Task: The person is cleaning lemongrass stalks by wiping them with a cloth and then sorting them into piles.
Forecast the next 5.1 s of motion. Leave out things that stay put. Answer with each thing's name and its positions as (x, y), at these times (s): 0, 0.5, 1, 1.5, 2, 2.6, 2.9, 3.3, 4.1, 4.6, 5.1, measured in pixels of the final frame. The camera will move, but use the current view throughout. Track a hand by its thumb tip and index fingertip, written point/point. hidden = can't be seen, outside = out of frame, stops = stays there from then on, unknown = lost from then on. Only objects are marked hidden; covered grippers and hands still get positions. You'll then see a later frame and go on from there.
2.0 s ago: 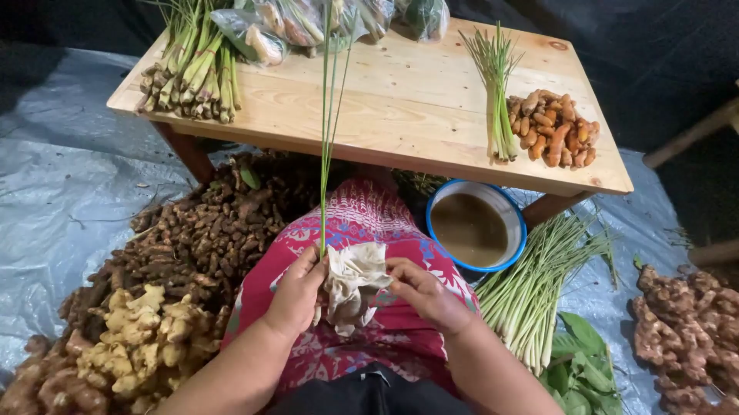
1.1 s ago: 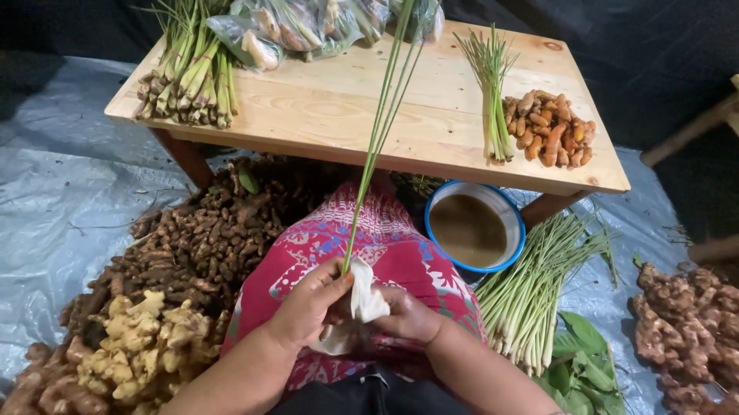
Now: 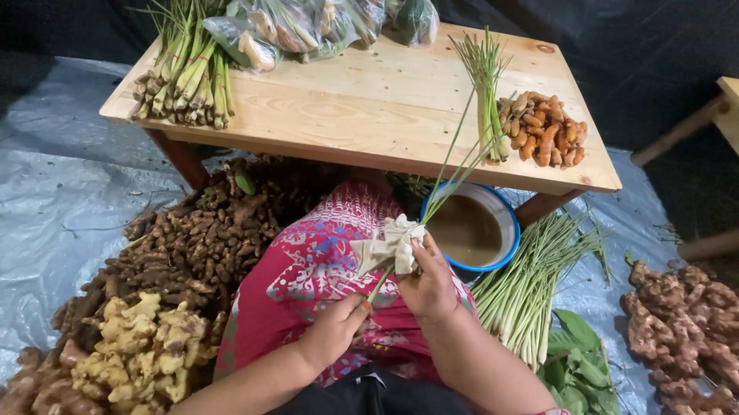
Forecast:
off-white wiping cloth: (393, 246) (369, 279) (348, 315) (355, 317) (366, 303) (363, 310) (368, 289) (360, 311) (364, 308) (357, 316) (363, 316)
slender lemongrass stalk: (425, 219) (412, 197) (347, 192) (348, 187) (294, 186) (323, 170) (322, 165) (322, 190) (278, 182) (287, 183) (265, 179)
left hand: (365, 308)/(370, 318) (337, 284)/(337, 297) (356, 258)/(363, 275) (359, 269)/(372, 275) (348, 257)/(360, 262) (355, 264)/(358, 272) (361, 259)/(360, 274) (359, 268)/(365, 273) (343, 260)/(355, 269) (346, 258)/(357, 274) (338, 252)/(349, 266)
right hand: (413, 247)/(406, 224) (384, 279)/(374, 263) (354, 317)/(343, 296) (361, 308)/(351, 293) (395, 271)/(378, 262) (383, 278)/(364, 272) (369, 287)/(364, 268) (375, 281)/(369, 274) (384, 278)/(374, 273) (352, 302)/(351, 297) (376, 286)/(372, 290)

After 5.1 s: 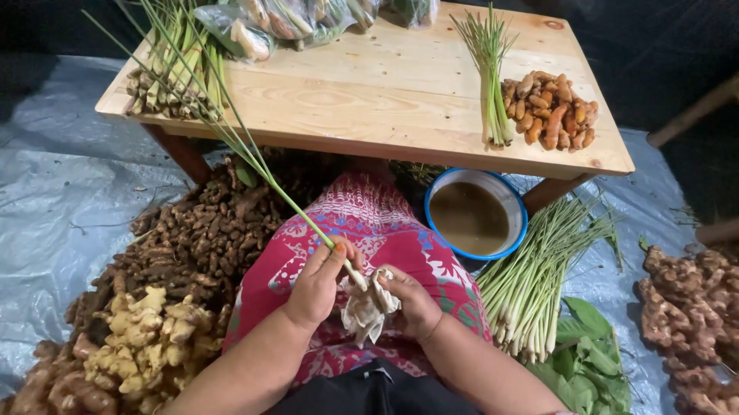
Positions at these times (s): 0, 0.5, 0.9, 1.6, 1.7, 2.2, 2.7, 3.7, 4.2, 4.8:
off-white wiping cloth: (367, 307) (368, 305) (367, 293) (375, 254) (368, 261) (388, 252) (454, 193) (381, 254) (381, 251) (356, 272)
slender lemongrass stalk: (263, 171) (286, 175) (292, 161) (401, 208) (406, 215) (416, 226) (364, 277) (422, 203) (416, 196) (402, 165)
left hand: (339, 243)/(350, 257) (355, 252)/(362, 264) (357, 248)/(359, 258) (369, 290)/(373, 293) (369, 294)/(372, 301) (336, 326)/(333, 341) (278, 358)/(277, 371) (361, 312)/(359, 319) (369, 320)/(373, 329) (347, 298)/(351, 299)
right hand: (379, 276)/(375, 280) (378, 275)/(378, 272) (365, 293)/(362, 280) (392, 259)/(381, 233) (385, 265)/(375, 241) (415, 242)/(403, 221) (498, 180)/(488, 166) (403, 240)/(393, 227) (403, 233)/(392, 224) (370, 268)/(360, 257)

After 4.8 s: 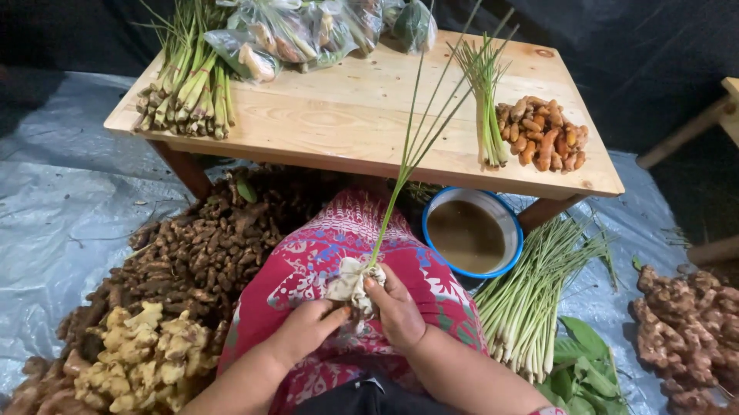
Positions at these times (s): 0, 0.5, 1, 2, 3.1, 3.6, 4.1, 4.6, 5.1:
off-white wiping cloth: (354, 288) (354, 317) (371, 295) (382, 288) (452, 248) (362, 315) (376, 302) (373, 311) (376, 312)
slender lemongrass stalk: (400, 184) (346, 171) (326, 149) (384, 189) (294, 238) (324, 168) (304, 155) (294, 160) (318, 170)
left hand: (345, 314)/(348, 316) (355, 250)/(368, 252) (348, 228)/(353, 239) (358, 274)/(370, 278) (262, 328)/(273, 333) (348, 262)/(353, 261) (337, 243)/(345, 241) (337, 241)/(347, 237) (347, 255)/(358, 251)
right hand: (368, 285)/(359, 274) (361, 303)/(347, 281) (384, 282)/(374, 267) (399, 275)/(387, 267) (481, 238)/(465, 230) (365, 301)/(356, 288) (393, 276)/(372, 269) (381, 292)/(375, 291) (371, 304)/(368, 300)

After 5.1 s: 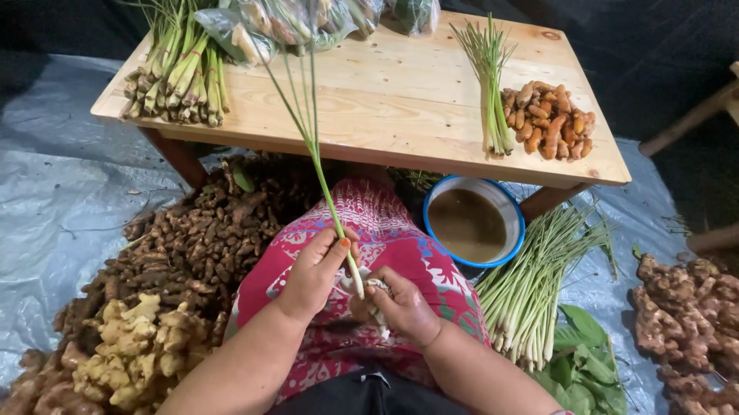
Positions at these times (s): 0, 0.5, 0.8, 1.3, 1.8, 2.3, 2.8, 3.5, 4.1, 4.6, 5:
off-white wiping cloth: (375, 302) (375, 306) (370, 269) (361, 301) (359, 328) (380, 286) (399, 280) (483, 203) (496, 208) (474, 237) (434, 232)
slender lemongrass stalk: (315, 156) (287, 151) (322, 160) (298, 150) (297, 151) (328, 151) (399, 119) (491, 93) (492, 95) (489, 95) hidden
left hand: (346, 245)/(357, 240) (332, 235)/(342, 231) (353, 250)/(361, 242) (342, 239)/(347, 233) (343, 242)/(352, 237) (360, 240)/(367, 238) (381, 239)/(393, 220) (383, 283)/(396, 287) (381, 285)/(392, 288) (381, 285)/(391, 288) (389, 292)/(397, 268)
right hand: (371, 294)/(367, 290) (374, 303)/(367, 289) (368, 291)/(366, 282) (366, 322)/(360, 318) (366, 314)/(353, 309) (371, 291)/(373, 284) (406, 256)/(404, 255) (501, 153)/(504, 163) (502, 149)/(528, 140) (487, 184)/(500, 163) (447, 206)/(446, 188)

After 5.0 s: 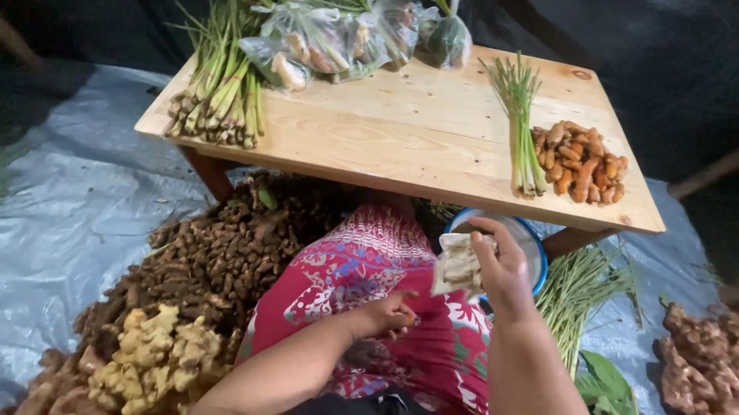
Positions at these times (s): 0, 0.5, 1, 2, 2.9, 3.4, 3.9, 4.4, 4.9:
off-white wiping cloth: (460, 265) (375, 311) (385, 322) (387, 320) (410, 292) (422, 290) (378, 313) (434, 281) (571, 252)
thicker lemongrass stalk: hidden hidden hidden (585, 330) (328, 207) (381, 234) (416, 266) (424, 305) (390, 297)
left hand: (409, 322)/(417, 296) (375, 303)/(372, 293) (389, 309)/(389, 305) (381, 306)/(392, 307) (391, 301)/(406, 292) (389, 308)/(390, 303) (384, 327)/(396, 348) (372, 359)/(371, 368) (331, 351)/(345, 358)
right hand: (475, 240)/(473, 220) (396, 323)/(396, 312) (531, 344)/(541, 354) (583, 380)/(574, 394) (399, 359)/(392, 331) (433, 312)/(434, 291) (397, 319)/(389, 297) (430, 305)/(440, 280) (586, 272)/(581, 248)

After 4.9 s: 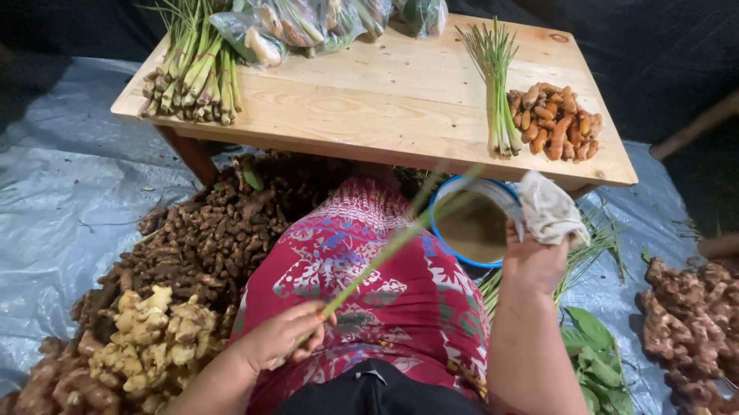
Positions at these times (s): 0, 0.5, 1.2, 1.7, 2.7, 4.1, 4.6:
off-white wiping cloth: (548, 211) (417, 273) (378, 297) (401, 282) (412, 196) (470, 201) (364, 261)
thicker lemongrass stalk: (375, 263) (329, 196) (347, 187) (253, 181) (234, 145) (383, 287) (379, 225)
yellowish lemongrass outer leaf: hidden hidden (382, 181) (429, 192) hidden hidden hidden
left hand: (319, 316)/(333, 322) (349, 257)/(357, 250) (367, 268)/(376, 262) (324, 241)/(327, 243) (281, 220)/(288, 216) (309, 340)/(306, 355) (347, 298)/(357, 300)
right hand: (562, 229)/(557, 207) (426, 267)/(413, 246) (374, 294)/(373, 278) (407, 266)/(403, 265) (420, 202)/(423, 202) (492, 199)/(483, 190) (374, 252)/(364, 240)

